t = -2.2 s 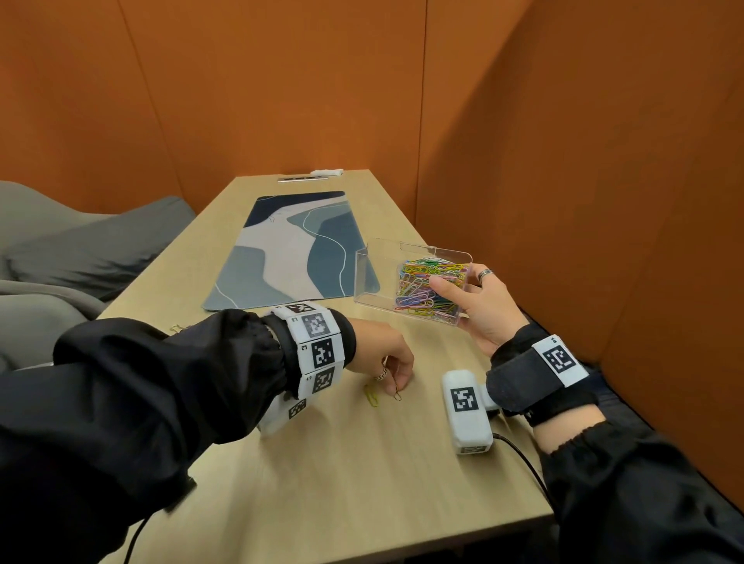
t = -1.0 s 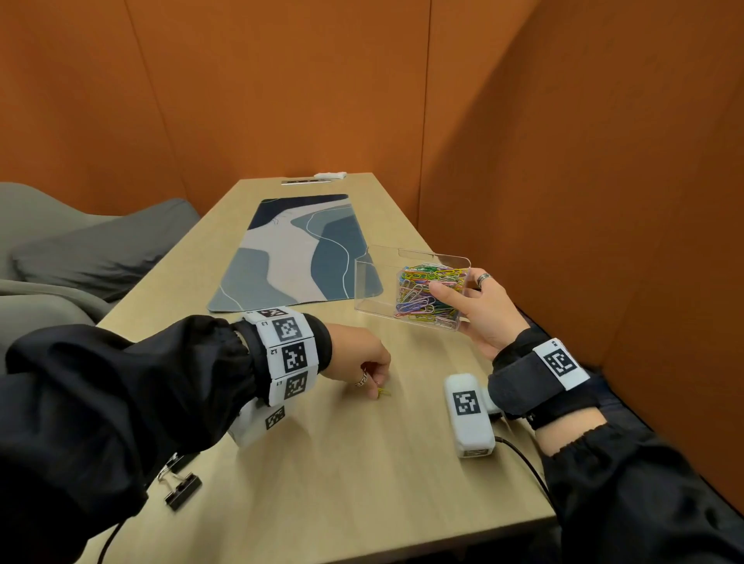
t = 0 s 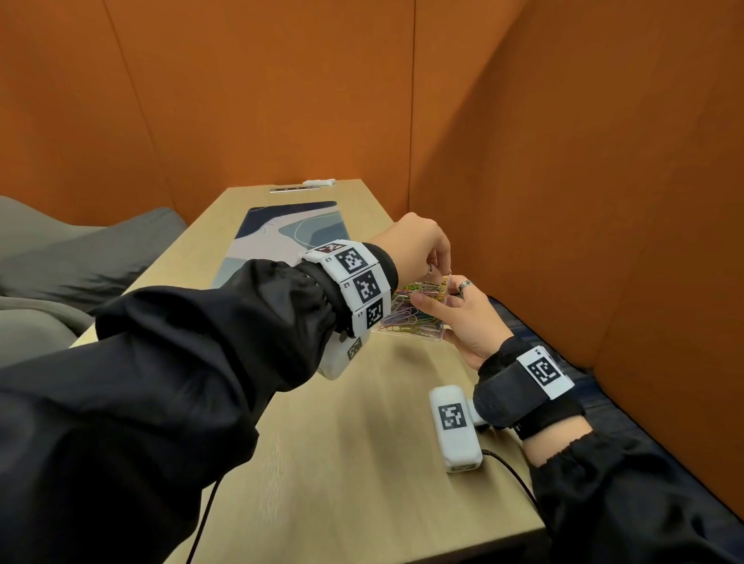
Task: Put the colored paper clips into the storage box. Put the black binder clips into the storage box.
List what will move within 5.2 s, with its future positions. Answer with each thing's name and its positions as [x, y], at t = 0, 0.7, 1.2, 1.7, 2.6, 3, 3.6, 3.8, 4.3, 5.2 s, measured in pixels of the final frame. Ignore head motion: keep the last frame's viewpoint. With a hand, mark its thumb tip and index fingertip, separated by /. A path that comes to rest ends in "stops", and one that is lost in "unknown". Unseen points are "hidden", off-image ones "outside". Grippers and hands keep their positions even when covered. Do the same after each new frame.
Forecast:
clear plastic storage box: [398, 305] [397, 303] [396, 302] [391, 297] [389, 301] [370, 302] [198, 308] [131, 309] outside outside
black binder clip: hidden hidden hidden hidden hidden hidden hidden hidden [87, 440] [174, 422]
left hand: [427, 261]/[444, 269] [426, 269]/[444, 264] [422, 272]/[428, 261] [391, 290]/[387, 266] [423, 290]/[434, 273] [352, 243]/[347, 212] [137, 334]/[161, 264] [76, 339]/[78, 236] outside outside
right hand: [412, 296]/[424, 280] [411, 298]/[425, 283] [412, 297]/[424, 280] [412, 295]/[423, 278] [408, 296]/[418, 278] [399, 301]/[404, 280] [245, 302]/[255, 273] [180, 305]/[198, 277] [126, 367]/[136, 360] [209, 377]/[183, 406]

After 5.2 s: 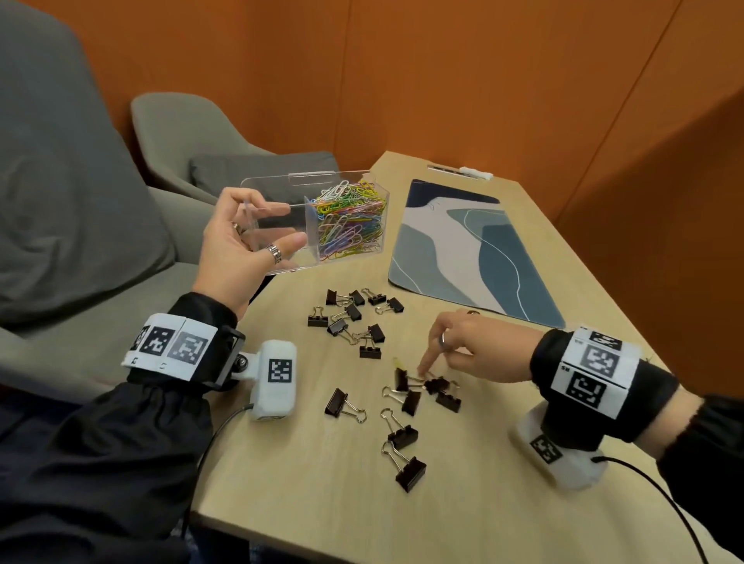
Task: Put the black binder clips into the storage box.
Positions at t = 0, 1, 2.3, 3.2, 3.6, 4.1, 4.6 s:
clear plastic storage box: [315, 221] [333, 234] [334, 235] [321, 228] [314, 226] [320, 231] [378, 222]
yellow paper clip: [399, 364] [399, 364] [420, 356] hidden hidden hidden [494, 197]
black binder clip: [402, 379] [455, 312] hidden [455, 336] stops
black binder clip: [332, 298] [332, 298] [332, 298] [332, 298] [354, 301] [365, 304] [365, 304]
black binder clip: [356, 298] [356, 298] [356, 298] [356, 298] [378, 307] [389, 311] [389, 311]
black binder clip: [377, 299] [377, 299] [377, 299] [393, 302] [400, 304] [425, 311] [425, 311]
black binder clip: [394, 305] [394, 305] [394, 305] [394, 304] [412, 313] [434, 325] [434, 325]
left hand: [303, 237]/[268, 209] [320, 251]/[288, 222] [320, 254]/[290, 224] [311, 247]/[279, 218] [305, 244]/[272, 216] [309, 250]/[279, 221] [358, 242]/[331, 208]
right hand: [441, 351]/[406, 366] [448, 323]/[442, 314] [420, 356]/[423, 354] [399, 295]/[366, 304] [413, 293]/[374, 295] [445, 284]/[420, 289] [474, 207]/[475, 203]

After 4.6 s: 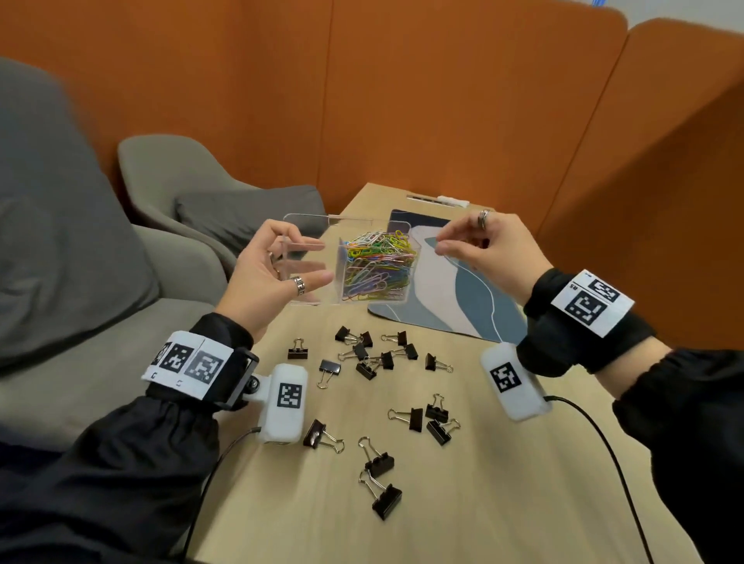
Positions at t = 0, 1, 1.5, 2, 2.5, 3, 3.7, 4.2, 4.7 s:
clear plastic storage box: [348, 259] [360, 278] [334, 266] [336, 271] [338, 273] [339, 273] [341, 274] [349, 278] [347, 285]
yellow paper clip: [435, 242] [410, 251] hidden hidden hidden hidden hidden hidden hidden
black binder clip: [438, 431] [438, 431] [438, 431] [438, 431] [438, 431] [438, 431] [475, 436] [461, 352] [322, 262]
black binder clip: [437, 412] [437, 412] [437, 412] [438, 409] [438, 402] [442, 399] [499, 394] [478, 346] hidden
left hand: [329, 278]/[304, 248] [341, 295]/[317, 265] [321, 283]/[294, 257] [323, 288]/[298, 260] [323, 289]/[299, 263] [325, 290]/[300, 263] [325, 291]/[301, 264] [331, 292]/[311, 258] [335, 294]/[314, 249]
right hand: [437, 241]/[437, 238] [413, 244]/[411, 243] [423, 445]/[393, 401] [426, 434]/[411, 416] [439, 410]/[416, 399] [440, 411]/[422, 396] [467, 422]/[455, 407] [441, 369]/[449, 363] [322, 253]/[327, 251]

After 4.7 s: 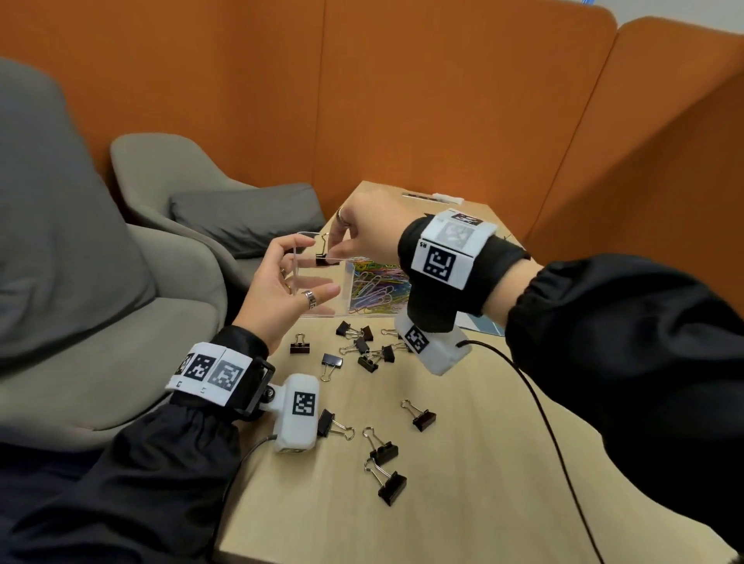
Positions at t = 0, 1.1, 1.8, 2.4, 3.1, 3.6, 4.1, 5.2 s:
clear plastic storage box: [349, 279] [307, 250] [286, 244] [307, 252] [311, 254] [314, 255] [315, 258] [331, 268]
black binder clip: [324, 256] [292, 280] hidden hidden hidden hidden hidden hidden
black binder clip: [299, 347] [299, 347] [334, 358] [368, 369] [361, 372] stops
black binder clip: [367, 363] [367, 363] [377, 369] [385, 375] hidden hidden hidden [384, 377]
black binder clip: [343, 329] [343, 329] [365, 344] [383, 355] [386, 348] [387, 347] [388, 347] [329, 222]
black binder clip: [366, 334] [366, 334] [382, 345] [396, 355] [395, 346] [396, 344] hidden hidden
left hand: [337, 288]/[316, 243] [295, 264]/[264, 229] [280, 258]/[244, 224] [297, 266]/[265, 231] [302, 269]/[272, 234] [304, 271]/[274, 236] [305, 272]/[276, 238] [321, 279]/[296, 234]
right hand: [324, 248]/[329, 246] [395, 224]/[405, 265] [342, 383]/[316, 350] [384, 390]/[364, 343] [384, 370]/[375, 343] [388, 365]/[383, 346] [391, 363]/[392, 349] [317, 215]/[328, 205]

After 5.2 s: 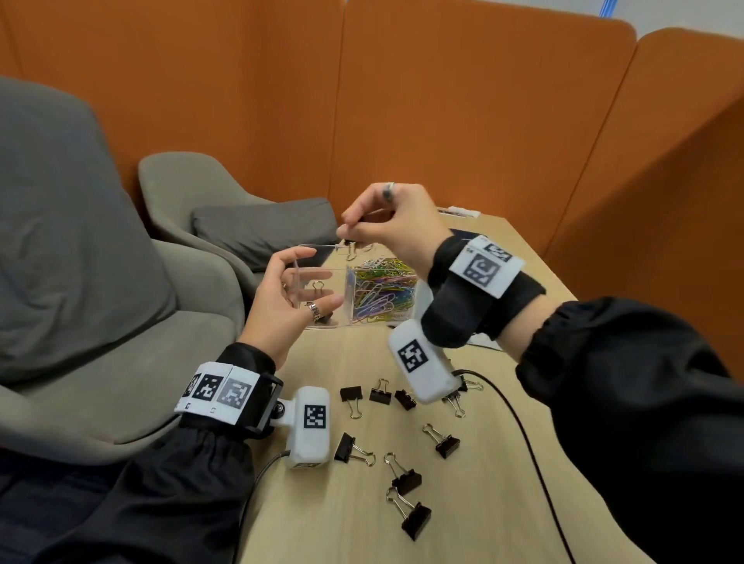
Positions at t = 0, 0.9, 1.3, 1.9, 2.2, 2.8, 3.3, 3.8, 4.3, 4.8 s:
clear plastic storage box: [352, 287] [348, 285] [345, 282] [350, 286] [351, 286] [353, 289] [367, 300] [367, 302] [366, 302] [363, 295]
black binder clip: hidden hidden [443, 366] [453, 386] [456, 386] [464, 323] [357, 247] [358, 260] [348, 251] [357, 288]
black binder clip: [447, 393] [447, 393] [447, 393] [469, 403] [471, 406] [477, 345] [382, 247] [345, 293] hidden hidden
left hand: [341, 299]/[317, 253] [338, 295]/[313, 246] [332, 294]/[308, 247] [337, 298]/[314, 251] [337, 299]/[315, 252] [339, 300]/[318, 252] [354, 311]/[332, 263] [357, 311]/[331, 265] [358, 309]/[330, 262] [352, 304]/[321, 261]
right hand: [339, 235]/[350, 226] [361, 207]/[352, 225] [437, 330]/[435, 342] [445, 406]/[441, 387] [450, 405]/[446, 389] [461, 335]/[456, 321] [340, 231]/[348, 220] [341, 251]/[344, 243] [331, 270]/[338, 249] [346, 226]/[338, 232]

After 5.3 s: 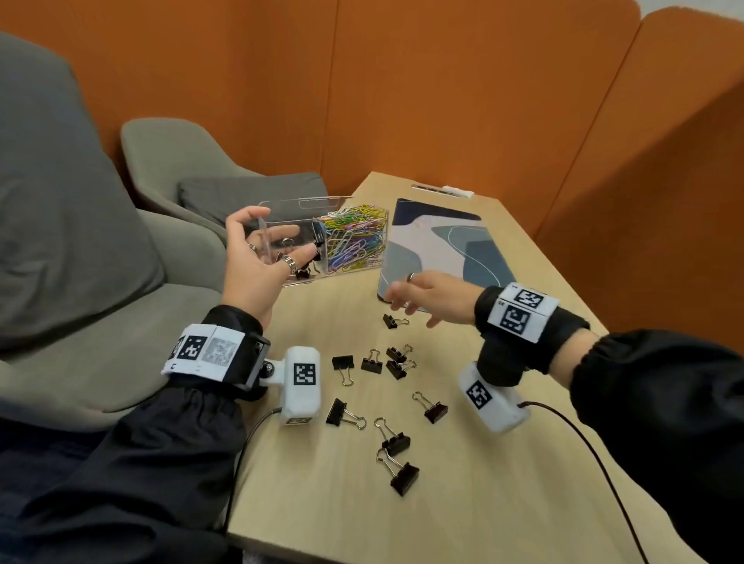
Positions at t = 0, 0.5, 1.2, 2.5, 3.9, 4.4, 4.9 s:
clear plastic storage box: [324, 240] [330, 243] [340, 249] [352, 263] [326, 240] stops
black binder clip: [403, 478] [403, 478] [403, 478] [403, 478] [403, 478] [387, 420] [387, 408]
black binder clip: [395, 443] [395, 443] [395, 443] [395, 443] [395, 443] [411, 410] [420, 411]
black binder clip: [337, 413] [337, 413] [337, 413] [337, 413] [337, 413] [340, 391] [348, 354]
black binder clip: [395, 355] [400, 356] [407, 369] [311, 222] hidden hidden hidden
black binder clip: [319, 231] [326, 237] [334, 244] [350, 255] hidden hidden hidden
left hand: [311, 254]/[274, 216] [318, 256]/[281, 216] [325, 262]/[293, 221] [341, 271]/[306, 222] [309, 256]/[269, 212] stops
right hand: [392, 286]/[387, 304] [386, 340]/[387, 341] [396, 385]/[392, 372] [315, 217]/[319, 199] [426, 470]/[376, 434] [382, 426]/[342, 386] [390, 416]/[349, 355]

